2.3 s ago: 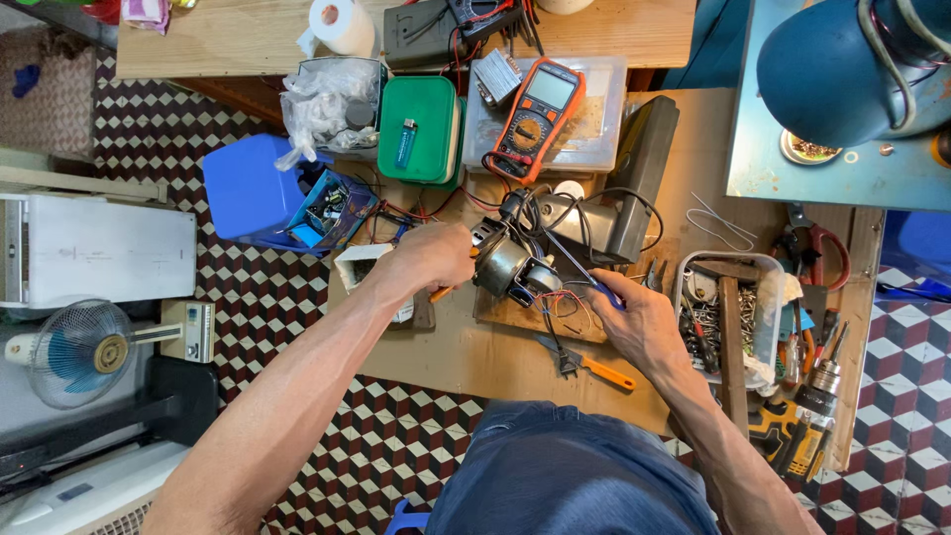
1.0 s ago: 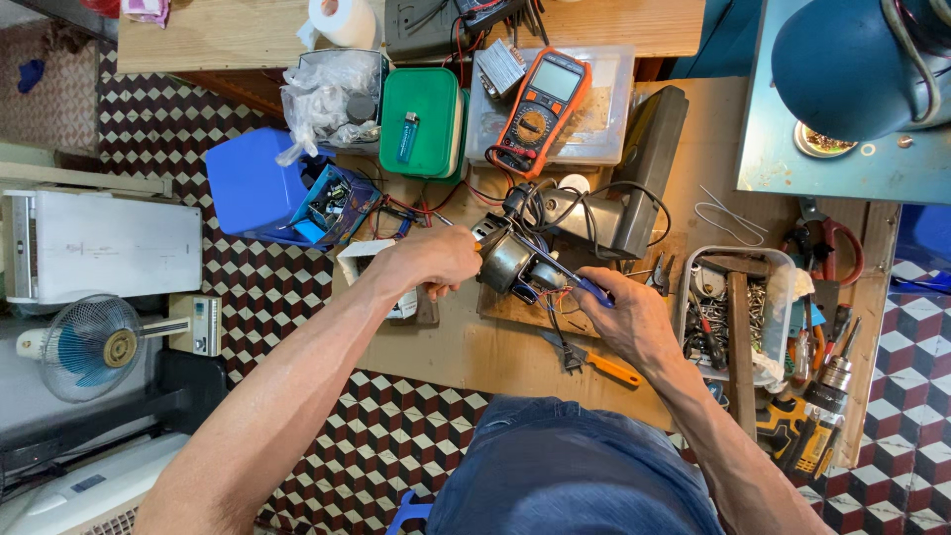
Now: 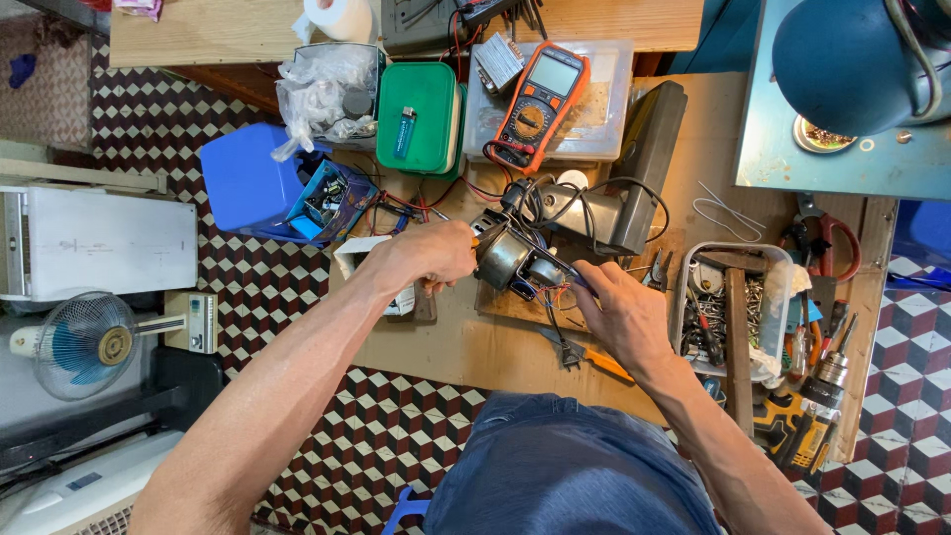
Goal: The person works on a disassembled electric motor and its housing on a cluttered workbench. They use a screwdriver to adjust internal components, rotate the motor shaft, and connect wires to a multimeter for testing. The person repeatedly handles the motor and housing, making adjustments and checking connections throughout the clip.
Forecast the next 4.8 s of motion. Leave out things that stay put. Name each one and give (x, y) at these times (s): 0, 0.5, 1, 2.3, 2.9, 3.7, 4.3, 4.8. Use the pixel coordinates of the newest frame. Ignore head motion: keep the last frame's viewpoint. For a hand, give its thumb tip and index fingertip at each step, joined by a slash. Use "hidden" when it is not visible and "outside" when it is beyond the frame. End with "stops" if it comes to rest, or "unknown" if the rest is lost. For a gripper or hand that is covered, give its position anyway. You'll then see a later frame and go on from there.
right hand: (575, 287)/(578, 266) (578, 270)/(590, 275) (573, 266)/(584, 288) (582, 260)/(590, 281) (570, 274)/(580, 261) (572, 273)/(572, 266) (575, 259)/(573, 281) (574, 262)/(574, 269)

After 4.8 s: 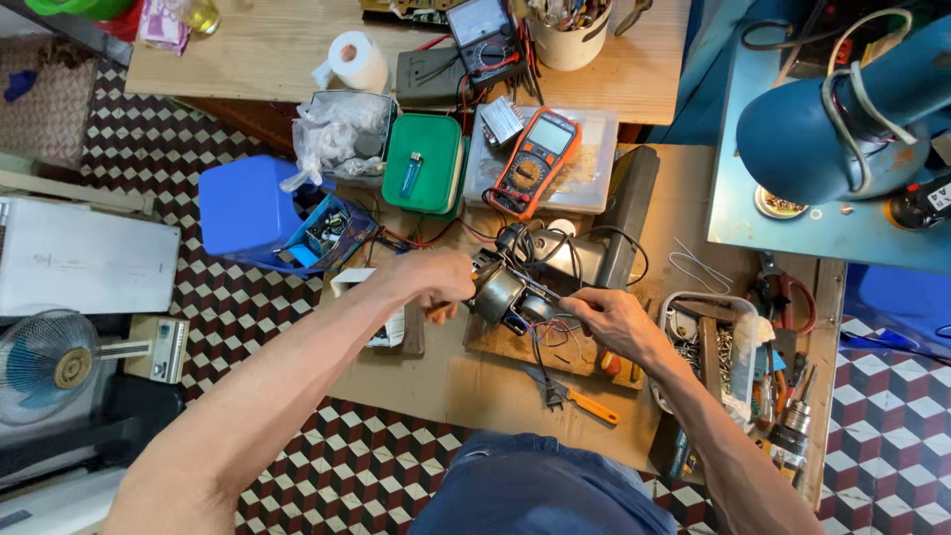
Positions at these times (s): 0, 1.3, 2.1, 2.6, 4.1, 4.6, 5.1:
long screwdriver with purple-blue handle: (563, 302) (506, 462) (499, 445) (511, 430) (483, 328) stops
needle-nose pliers with orange handles: (453, 299) (458, 333) stops
left hand: (450, 296)/(453, 311) (442, 249)/(451, 251) (440, 241)/(449, 266) (425, 243)/(449, 260) (442, 254)/(453, 244) (429, 262)/(442, 228) (445, 249)/(449, 252)
right hand: (566, 301)/(564, 309) (540, 457)/(530, 468) (530, 440)/(521, 460) (536, 429)/(531, 440) (518, 390)/(531, 364) (543, 455)/(560, 438) (462, 346)/(472, 320)

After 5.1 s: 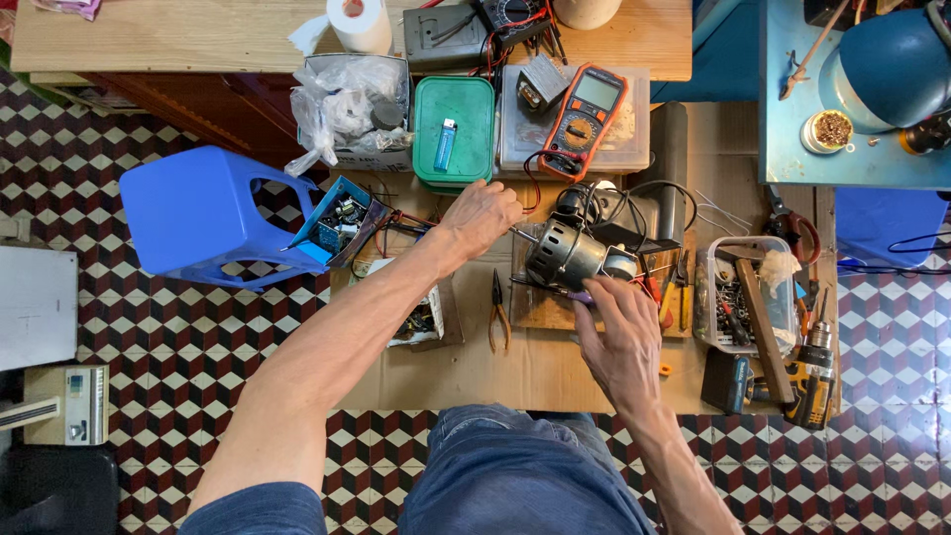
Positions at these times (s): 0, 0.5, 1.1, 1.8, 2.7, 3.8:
right hand: (580, 312)/(592, 282) (561, 289)/(578, 234) (561, 287)/(573, 231) (560, 285)/(574, 230) (568, 287)/(588, 233) (564, 284)/(591, 229)

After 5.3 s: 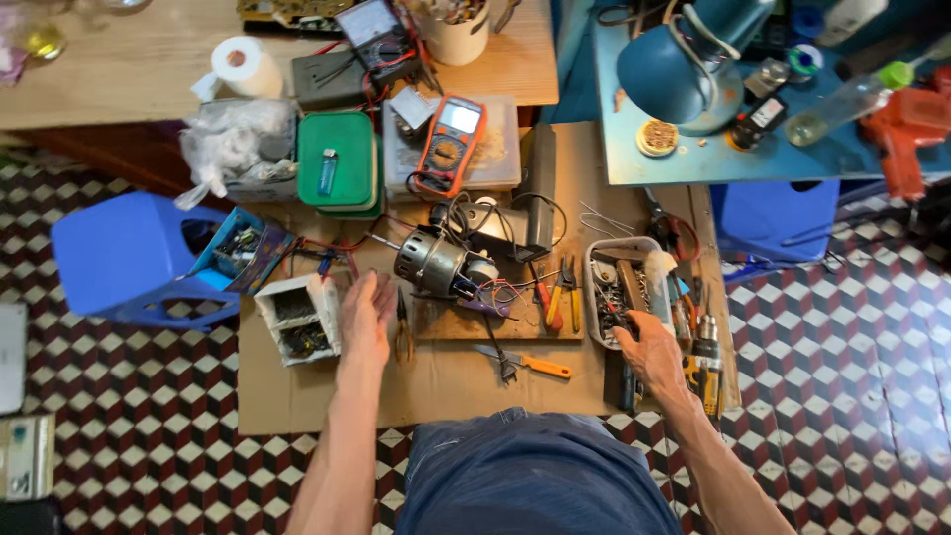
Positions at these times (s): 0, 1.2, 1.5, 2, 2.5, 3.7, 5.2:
metal fan motor with attached stand housing: (432, 263) (431, 263) (432, 261) (438, 263) (436, 260) (421, 303) (423, 289)
left hand: (369, 278)/(375, 272) (432, 263)/(419, 272) (433, 258)/(408, 266) (434, 251)/(410, 268) (447, 263)/(384, 240) (344, 272)/(400, 302) (387, 264)/(409, 259)
right hand: (615, 329)/(626, 315) (541, 274)/(540, 268) (537, 274)/(542, 265) (489, 245)/(477, 198) (478, 254)/(487, 214) (471, 332)/(512, 288) (508, 258)/(496, 264)

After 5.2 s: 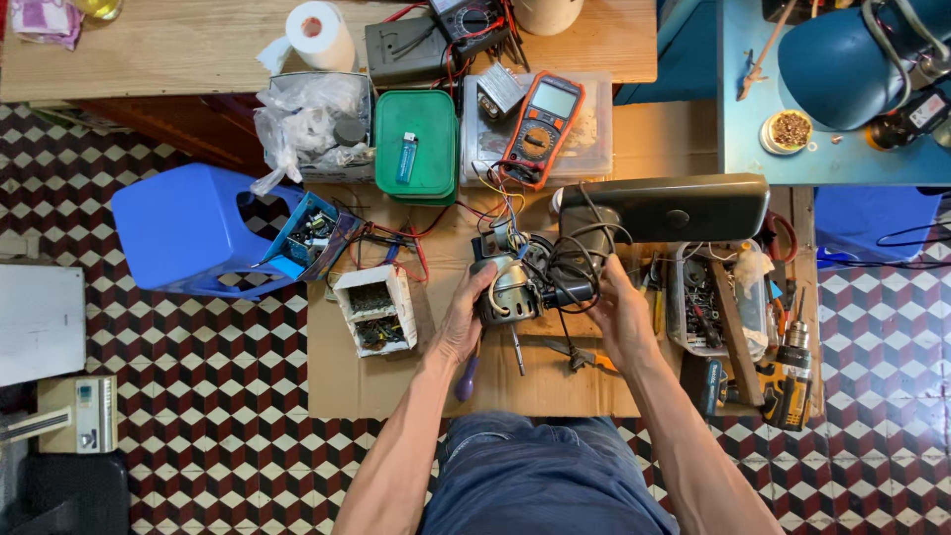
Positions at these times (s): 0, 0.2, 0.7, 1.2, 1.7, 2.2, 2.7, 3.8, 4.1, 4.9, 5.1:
metal fan motor with attached stand housing: (510, 288) (501, 297) (533, 293) (543, 298) (544, 295) (546, 301) (566, 301) stops
hammer with wooden handle: (731, 324) (731, 324) (731, 324) (731, 324) (731, 324) (731, 324) (731, 324) (731, 324) (743, 302) (560, 457) (548, 451)
left hand: (487, 268)/(502, 260) (484, 276)/(494, 262) (517, 271)/(509, 251) (549, 284)/(517, 263) (543, 280)/(527, 269) (546, 277)/(539, 280) (556, 280)/(551, 280) (557, 270)/(553, 270) (555, 273)/(550, 277) (557, 279)/(552, 278) (559, 281)/(551, 280)
right hand: (610, 263)/(593, 266) (580, 262)/(573, 264) (596, 246)/(585, 246) (619, 308)/(601, 310) (558, 365)/(554, 365) (570, 370)/(553, 373) (605, 366)/(586, 370) (714, 313)/(734, 297) (709, 313)/(728, 294) (567, 418)/(598, 401) (566, 414)/(597, 399)

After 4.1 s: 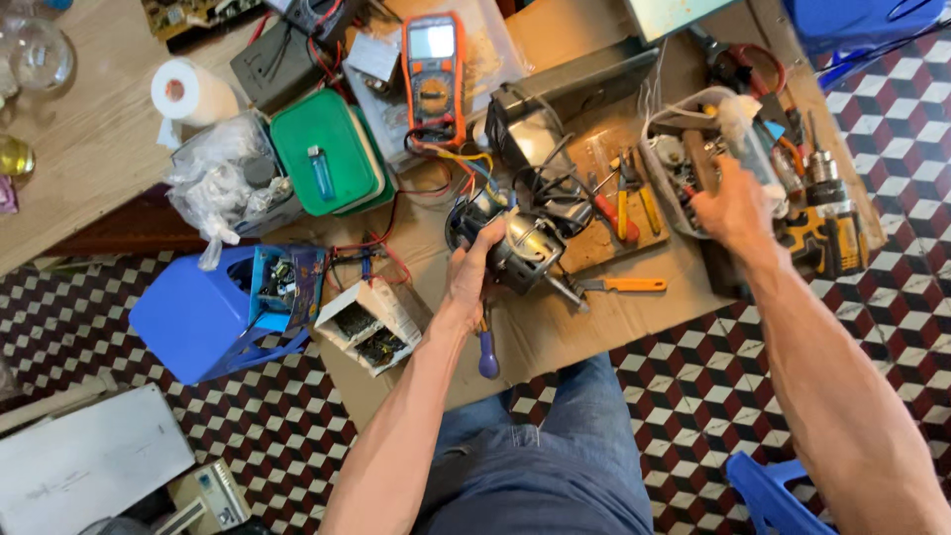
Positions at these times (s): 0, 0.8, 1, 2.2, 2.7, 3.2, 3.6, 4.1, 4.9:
hammer with wooden handle: (704, 169) (557, 403) (548, 402) (713, 233) stops
left hand: (495, 226)/(504, 229) (502, 231)/(509, 228) (506, 232)/(510, 230) (500, 233)/(506, 229) (473, 222)/(492, 224) (495, 232)/(486, 219) (492, 232)/(486, 217) (492, 231)/(486, 220) (485, 224)/(482, 214)
right hand: (699, 191)/(713, 160) (563, 369)/(595, 338) (559, 366)/(592, 336) (591, 303)/(586, 296) (573, 309)/(572, 308) (593, 296)/(561, 329) (570, 306)/(560, 333) (560, 314)/(565, 311) (534, 297)/(542, 290)

